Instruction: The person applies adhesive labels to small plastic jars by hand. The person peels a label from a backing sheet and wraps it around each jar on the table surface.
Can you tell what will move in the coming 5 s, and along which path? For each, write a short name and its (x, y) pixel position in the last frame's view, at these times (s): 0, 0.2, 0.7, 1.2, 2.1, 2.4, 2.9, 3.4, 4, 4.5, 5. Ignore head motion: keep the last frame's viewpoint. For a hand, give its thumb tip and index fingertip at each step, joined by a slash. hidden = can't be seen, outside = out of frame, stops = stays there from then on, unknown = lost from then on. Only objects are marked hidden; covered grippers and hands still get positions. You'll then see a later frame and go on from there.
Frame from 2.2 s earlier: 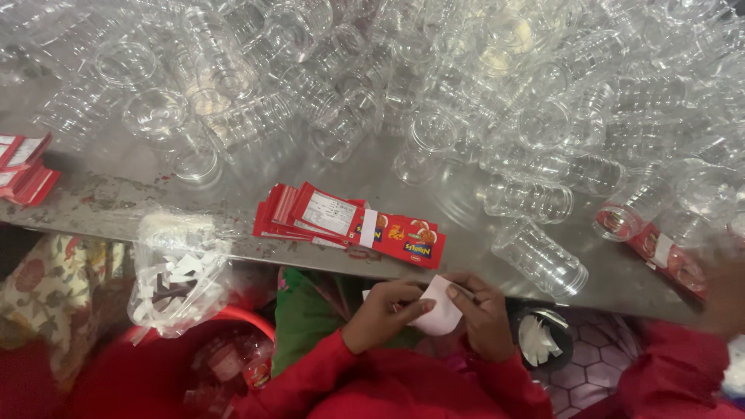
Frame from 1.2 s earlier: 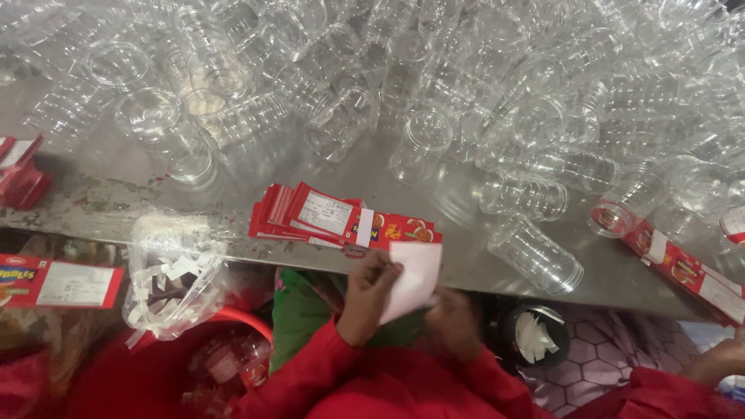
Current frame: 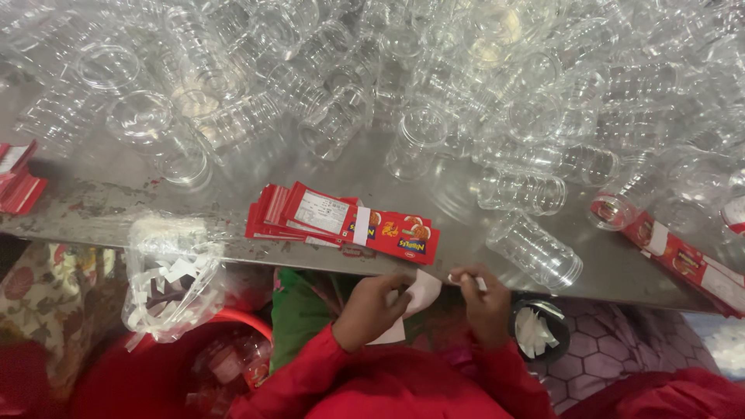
red jar label: (417, 297) (407, 321) (411, 295) (495, 361) (510, 319) (552, 291) (487, 310) (401, 313) (399, 286) (405, 248) (413, 271)
clear plastic jar: (455, 191) (455, 191) (455, 191) (455, 191) (455, 191) (432, 175) (388, 320) (388, 318) (393, 317) (392, 249) (400, 279)
left hand: (409, 300)/(415, 282) (416, 302)/(423, 286) (400, 296)/(410, 272) (490, 358)/(514, 342) (439, 220)/(435, 188) (440, 204)/(446, 176) (400, 287)/(400, 253) (375, 296)/(362, 299) (386, 261)/(377, 272) (383, 275)/(379, 254) (403, 286)/(396, 265)
right hand: (459, 276)/(451, 272) (429, 299)/(425, 283) (503, 287)/(501, 283) (516, 310)/(514, 304) (521, 296)/(509, 292) (555, 284)/(550, 275) (500, 288)/(492, 283) (432, 300)/(439, 295) (424, 304)/(410, 289) (439, 302)/(431, 286) (427, 280)/(433, 277)

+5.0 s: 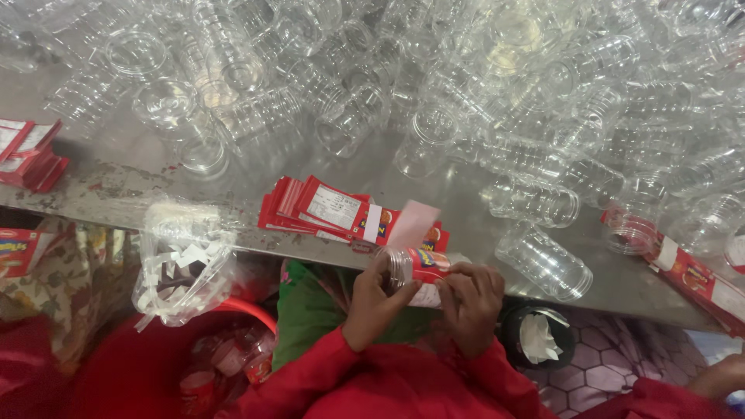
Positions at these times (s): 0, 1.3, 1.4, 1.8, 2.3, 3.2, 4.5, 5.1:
red jar label: (413, 225) (401, 332) (395, 309) (433, 316) (424, 314) (389, 293) (443, 326) (407, 305)
left hand: (417, 285)/(411, 264) (394, 289)/(412, 293) (395, 274)/(403, 277) (428, 320)/(425, 309) (416, 308)/(422, 292) (375, 256)/(371, 249) (421, 350)/(433, 330) (318, 253)/(335, 245)
right hand: (441, 281)/(448, 278) (429, 348)/(419, 349) (427, 371)/(410, 369) (443, 299)/(436, 289) (447, 296)/(443, 285) (408, 352)/(400, 343) (463, 350)/(450, 336) (498, 300)/(489, 303)

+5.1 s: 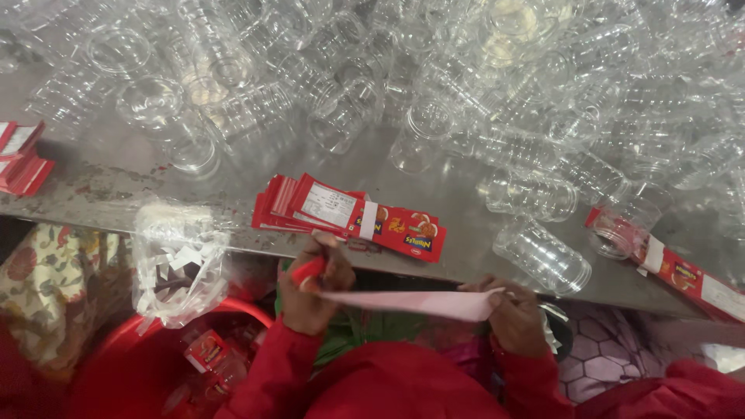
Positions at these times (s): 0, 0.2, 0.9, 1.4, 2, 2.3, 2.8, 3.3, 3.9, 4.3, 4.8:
red jar label: (402, 303) (419, 318) (419, 293) (432, 303) (456, 317) (498, 389) (555, 294) (486, 300) (400, 314) (405, 296) (404, 258)
clear plastic jar: (420, 136) (420, 136) (420, 136) (420, 136) (420, 136) (420, 136) (425, 127) (395, 312) (397, 315) (402, 308) (399, 238)
left hand: (311, 252)/(328, 244) (405, 300)/(411, 302) (410, 297)/(416, 277) (420, 302)/(431, 283) (434, 308)/(450, 290) (499, 355)/(536, 350) (420, 165)/(425, 130) (408, 269)/(404, 252) (382, 292)/(365, 292) (392, 269)/(385, 262) (367, 255)/(367, 242)
right hand: (494, 296)/(485, 298) (446, 307)/(440, 303) (479, 272)/(468, 273) (457, 290)/(446, 287) (535, 311)/(534, 304) (466, 328)/(459, 326) (570, 287)/(571, 277) (496, 292)/(491, 288) (427, 297)/(431, 294) (423, 302)/(420, 267) (437, 298)/(436, 280)

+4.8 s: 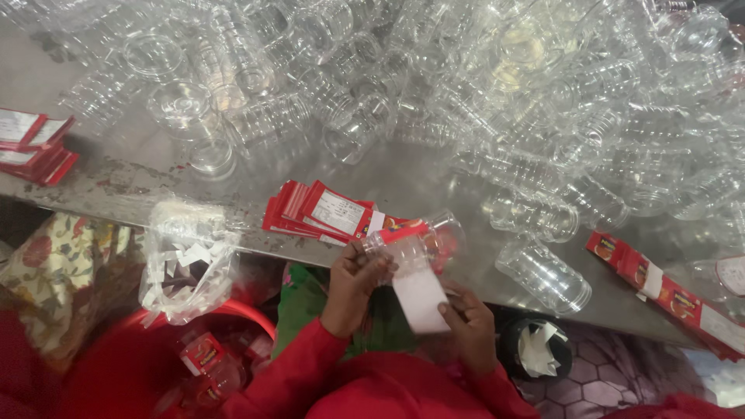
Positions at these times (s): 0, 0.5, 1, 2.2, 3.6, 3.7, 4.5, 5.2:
red jar label: (413, 265) (428, 287) (333, 317) hidden hidden hidden hidden hidden
clear plastic jar: (413, 244) (425, 287) (328, 313) hidden hidden hidden hidden hidden
red jar label: (374, 223) (374, 223) (374, 223) (374, 223) (448, 258) (442, 258) (459, 314) (426, 307)
left hand: (379, 260)/(379, 247) (408, 303)/(410, 271) (333, 293)/(317, 294) (354, 295)/(349, 280) (425, 259)/(419, 266) (419, 260)/(411, 268) (445, 324)/(440, 318) (417, 298)/(416, 287)
right hand: (443, 308)/(443, 289) (448, 296)/(450, 289) (513, 316)/(522, 310) (548, 283)/(549, 273) (554, 333)/(550, 327) (537, 334)/(537, 330) (479, 301)/(473, 283) (490, 285)/(482, 288)

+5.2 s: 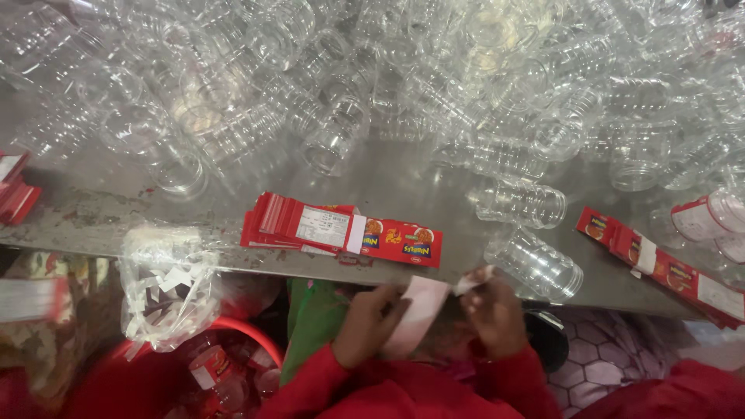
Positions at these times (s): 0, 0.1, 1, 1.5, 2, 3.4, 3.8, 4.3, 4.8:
red jar label: (417, 312) (414, 307) (420, 328) (418, 329) (419, 330) (420, 327) (423, 322) (425, 318) (457, 336)
left hand: (407, 304)/(404, 293) (405, 293)/(396, 295) (421, 317)/(421, 298) (413, 311)/(427, 295) (416, 308)/(425, 296) (417, 311)/(428, 295) (416, 312)/(420, 293) (412, 312)/(418, 291) (440, 330)/(464, 316)
right hand: (480, 281)/(472, 285) (498, 280)/(489, 281) (436, 297)/(435, 283) (435, 308)/(434, 299) (433, 307)/(431, 297) (435, 305)/(437, 294) (458, 301)/(453, 297) (460, 305)/(458, 301) (520, 324)/(521, 319)

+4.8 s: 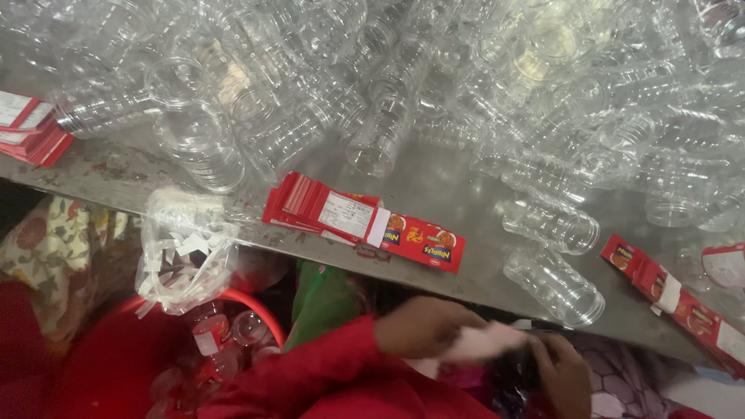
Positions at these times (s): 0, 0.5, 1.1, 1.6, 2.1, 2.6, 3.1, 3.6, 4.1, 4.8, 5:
red jar label: (477, 345) (522, 307) (548, 303) (456, 338) (405, 324) (414, 279) (429, 265) (425, 299) hidden hidden hidden
clear plastic jar: (285, 137) (290, 132) (349, 263) (398, 327) (403, 324) (414, 309) (426, 264) (423, 302) hidden hidden hidden
left hand: (458, 336)/(485, 325) (356, 161)/(354, 137) (371, 233)/(336, 164) (405, 301)/(396, 269) (384, 304)/(371, 306) (396, 257)/(394, 270) (402, 283)/(398, 260) (414, 296)/(405, 275) (380, 284)/(376, 257) (407, 253)/(411, 247) (411, 251)/(406, 245)
right hand: (535, 342)/(535, 336) (522, 302)/(515, 291) (555, 306)/(550, 302) (466, 329)/(457, 328) (436, 309)/(441, 308) (421, 328)/(435, 274) (449, 317)/(443, 299) (456, 288)/(468, 278) (451, 301)/(456, 285) (452, 322)/(453, 300) (461, 324)/(461, 304)

